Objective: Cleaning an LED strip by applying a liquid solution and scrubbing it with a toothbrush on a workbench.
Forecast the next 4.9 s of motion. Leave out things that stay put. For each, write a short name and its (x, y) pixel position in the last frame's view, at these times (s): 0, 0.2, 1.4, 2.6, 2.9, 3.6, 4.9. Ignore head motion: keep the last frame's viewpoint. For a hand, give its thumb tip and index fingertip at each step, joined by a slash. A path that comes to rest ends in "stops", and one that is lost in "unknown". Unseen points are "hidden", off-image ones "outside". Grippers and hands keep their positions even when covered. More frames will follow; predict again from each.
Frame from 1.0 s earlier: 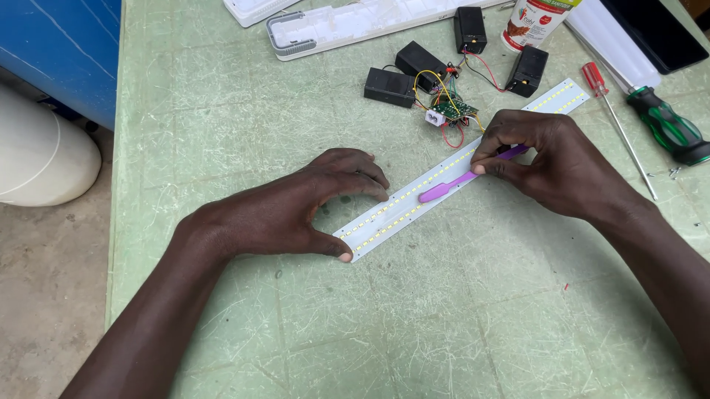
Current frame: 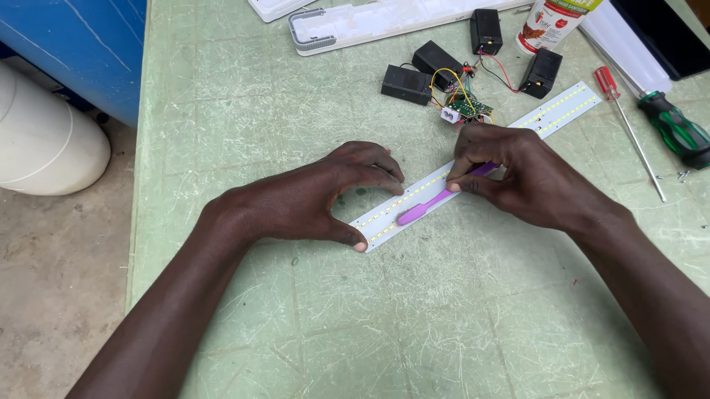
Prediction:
purple toothbrush: (446, 193) (464, 182) (463, 241) (446, 231) (440, 241) (435, 255) (450, 246)
left hand: (364, 253)/(407, 191) (364, 252)/(407, 189) (364, 252)/(405, 192) (365, 251)/(403, 194) (363, 252)/(395, 201) (363, 249)/(376, 215) (363, 250)/(378, 215)
right hand: (448, 185)/(446, 190) (466, 177)/(466, 179) (479, 270)/(458, 222) (463, 267)/(447, 222) (459, 282)/(440, 236) (456, 301)/(438, 249) (471, 286)/(449, 241)

